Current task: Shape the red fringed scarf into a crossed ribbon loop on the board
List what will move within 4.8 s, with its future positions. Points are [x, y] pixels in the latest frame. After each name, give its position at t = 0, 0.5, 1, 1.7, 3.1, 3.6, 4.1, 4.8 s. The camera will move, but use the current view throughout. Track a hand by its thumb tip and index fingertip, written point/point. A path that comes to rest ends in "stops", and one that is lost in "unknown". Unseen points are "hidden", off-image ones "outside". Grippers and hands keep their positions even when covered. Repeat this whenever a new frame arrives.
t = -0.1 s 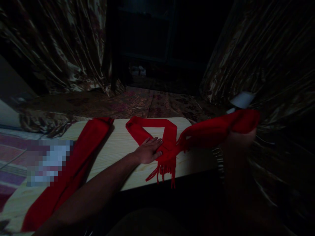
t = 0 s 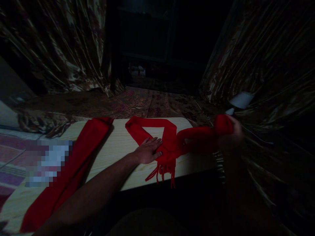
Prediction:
right hand: [218, 126]/[224, 114] [180, 146]/[180, 139] [205, 116]/[209, 113] [188, 161]/[179, 146] [189, 166]/[184, 162] [190, 154]/[186, 152] [189, 152]/[187, 143] [172, 161]/[167, 159]

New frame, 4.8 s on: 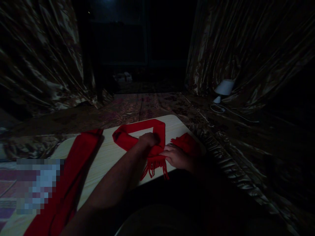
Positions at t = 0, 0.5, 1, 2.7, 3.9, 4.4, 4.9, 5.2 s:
red fringed scarf: [158, 148] [154, 143] [152, 143] [148, 146] [147, 147] [148, 147] [145, 148] [146, 148]
left hand: [159, 142]/[155, 142] [153, 125]/[154, 129] [151, 127]/[155, 122] [137, 143]/[129, 133] [134, 142]/[129, 135] [135, 143]/[129, 134] stops

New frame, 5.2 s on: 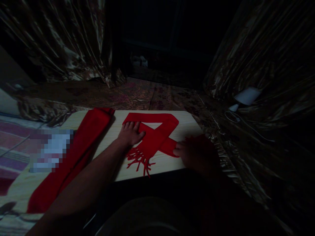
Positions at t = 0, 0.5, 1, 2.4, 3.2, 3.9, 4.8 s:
red fringed scarf: [156, 140] [154, 137] [155, 137] [156, 136] stops
left hand: [145, 131]/[138, 122] [144, 133]/[145, 127] [146, 137]/[148, 133] [146, 138]/[149, 132] [152, 136]/[153, 131] [148, 136]/[153, 132] [148, 134]/[152, 131]
right hand: [180, 155]/[176, 158] [170, 146]/[169, 147] [173, 137]/[171, 139] [167, 144]/[163, 141] [166, 144]/[165, 143] [168, 143]/[168, 143] [183, 140]/[181, 140]

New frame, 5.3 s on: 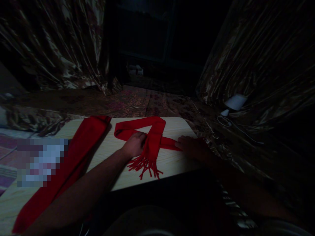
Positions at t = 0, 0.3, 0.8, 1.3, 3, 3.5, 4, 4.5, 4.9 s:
left hand: [145, 144]/[148, 140] [143, 142]/[145, 141] [139, 138]/[139, 130] [135, 137]/[138, 129] [150, 151]/[153, 144] [148, 147]/[151, 140] stops
right hand: [180, 148]/[178, 148] [181, 150]/[180, 151] [156, 155]/[154, 143] [151, 161]/[152, 146] unknown

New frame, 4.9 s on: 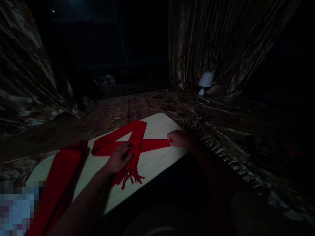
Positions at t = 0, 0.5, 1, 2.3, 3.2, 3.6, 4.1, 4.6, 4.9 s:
red fringed scarf: [136, 144] [136, 144] [136, 144] [137, 143] [139, 144] [138, 144] [134, 145] [127, 146] [124, 147]
left hand: [133, 154]/[134, 147] [133, 154]/[135, 147] [133, 154]/[135, 147] [134, 154]/[135, 146] [134, 154]/[136, 146] [135, 155]/[136, 146] [135, 156]/[136, 146] [134, 156]/[136, 147] [132, 162]/[138, 155]
right hand: [171, 143]/[169, 142] [179, 139]/[176, 138] [182, 135]/[180, 133] unknown

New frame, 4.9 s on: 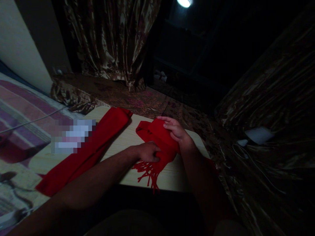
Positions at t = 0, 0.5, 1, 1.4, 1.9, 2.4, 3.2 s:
red fringed scarf: [164, 144] [166, 145] [165, 147] [167, 149] [166, 146] stops
left hand: [159, 160]/[166, 157] [158, 152]/[161, 153] [162, 152]/[159, 150] [161, 149]/[159, 147] [157, 145]/[156, 139] unknown
right hand: [162, 126]/[159, 118] [162, 131]/[158, 123] [168, 139]/[168, 132] [181, 164]/[182, 148] [194, 154]/[190, 144] [183, 125]/[182, 119] [183, 129]/[181, 127]

